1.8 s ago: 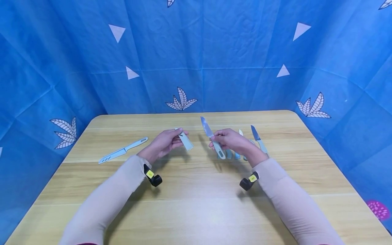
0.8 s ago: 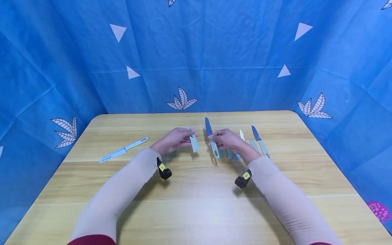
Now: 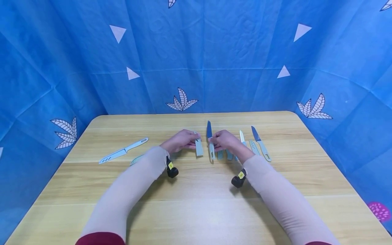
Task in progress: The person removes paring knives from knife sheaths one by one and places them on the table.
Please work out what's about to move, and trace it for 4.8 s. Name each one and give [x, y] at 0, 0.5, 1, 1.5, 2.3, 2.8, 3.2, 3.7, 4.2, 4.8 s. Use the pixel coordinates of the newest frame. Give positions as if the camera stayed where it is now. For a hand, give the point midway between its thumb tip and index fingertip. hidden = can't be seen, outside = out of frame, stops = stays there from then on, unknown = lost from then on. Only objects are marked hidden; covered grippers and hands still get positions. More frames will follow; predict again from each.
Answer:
left hand: [198, 138] [201, 141] [202, 141] [202, 142] [199, 144] [198, 144] [196, 143] [192, 142] [185, 143] [172, 139]
right hand: [207, 142] [206, 142] [208, 143] [209, 145] [209, 147] [210, 146] [210, 142] [208, 141] [203, 142] [195, 141]

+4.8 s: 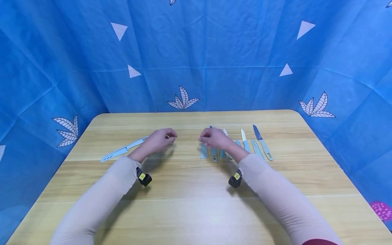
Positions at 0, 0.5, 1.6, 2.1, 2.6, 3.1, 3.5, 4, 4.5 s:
white-bladed paring knife with green handle: [159, 148] [159, 148] [159, 148] [156, 146] [155, 147] [157, 147] [159, 146] [163, 148] [169, 150]
narrow pale green sheath: hidden hidden hidden [150, 151] [148, 153] [150, 152] [151, 150] [155, 151] [161, 152]
left hand: [173, 138] [163, 142] [155, 149] [154, 151] [152, 152] [153, 152] [155, 149] [160, 151] [164, 152]
right hand: [197, 140] [188, 142] [172, 143] [167, 143] [167, 146] [170, 145] [171, 143] [168, 151] [170, 154]

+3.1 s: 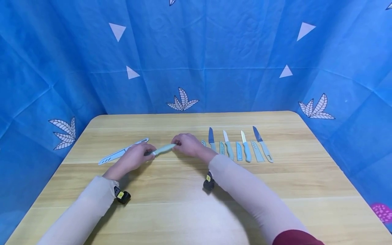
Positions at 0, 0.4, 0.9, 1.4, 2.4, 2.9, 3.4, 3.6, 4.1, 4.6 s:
white-bladed paring knife with green handle: [158, 152] [160, 151] [165, 153] [171, 156] [184, 160] [188, 161] [192, 162] [193, 163] [196, 163] [202, 167]
narrow pale green sheath: [149, 154] [151, 152] [154, 153] [160, 154] [174, 158] [176, 159] [179, 160] [179, 161] [181, 162] [186, 164]
left hand: [152, 154] [154, 151] [159, 153] [164, 155] [169, 156] [169, 158] [171, 159] [171, 158] [173, 159] [179, 160]
right hand: [170, 147] [171, 145] [168, 153] [169, 157] [178, 160] [182, 161] [185, 163] [186, 163] [188, 164] [194, 167]

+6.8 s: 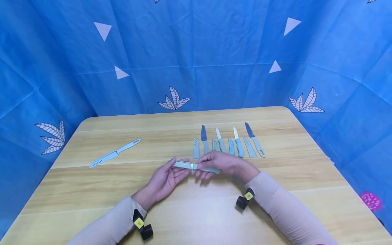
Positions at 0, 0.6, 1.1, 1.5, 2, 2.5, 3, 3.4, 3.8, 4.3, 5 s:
white-bladed paring knife with green handle: [198, 167] [199, 167] [200, 166] [200, 166] [201, 166] [202, 166] [203, 165] [205, 165] [206, 164] [209, 162] [211, 157]
narrow pale green sheath: [183, 165] [183, 165] [181, 164] [180, 164] [180, 163] [180, 163] [178, 163] stops
left hand: [178, 159] [178, 159] [175, 158] [175, 158] [174, 157] [174, 157] [173, 157] stops
right hand: [194, 170] [193, 170] [195, 168] [196, 169] [197, 169] [198, 169] [200, 168] [202, 168] [203, 167] [206, 165] [209, 160]

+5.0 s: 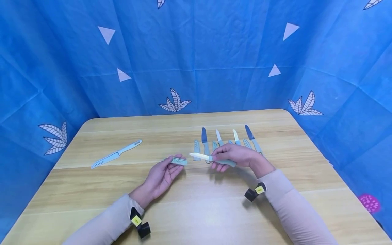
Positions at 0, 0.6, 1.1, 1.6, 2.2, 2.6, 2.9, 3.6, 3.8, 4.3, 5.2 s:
white-bladed paring knife with green handle: [212, 159] [213, 154] [211, 150] [209, 148] [206, 144] [204, 142] [202, 141] [198, 139] [197, 139] [194, 140] [191, 142]
narrow pale green sheath: [179, 161] [177, 160] [174, 159] [173, 158] [170, 154] [171, 149] [171, 147] [173, 144] [174, 144] [176, 144] [180, 146]
left hand: [172, 156] [171, 153] [170, 153] [169, 153] [166, 147] [166, 142] [167, 140] [169, 138] [170, 138] [173, 139] [179, 141]
right hand: [210, 161] [210, 155] [208, 153] [206, 150] [203, 146] [200, 143] [197, 141] [194, 139] [193, 139] [190, 140] [187, 142]

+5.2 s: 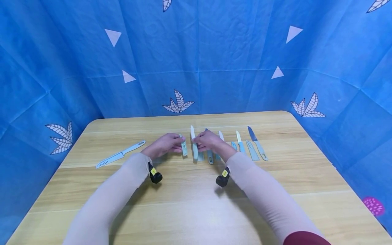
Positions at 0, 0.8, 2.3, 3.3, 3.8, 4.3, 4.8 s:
white-bladed paring knife with green handle: [194, 143] [190, 146] [189, 148] stops
left hand: [182, 141] [181, 146] [179, 147] [178, 147] [176, 146] [169, 144] [160, 144]
right hand: [190, 142] [187, 145] [187, 147] [188, 147] [186, 142] [181, 140] [175, 140]

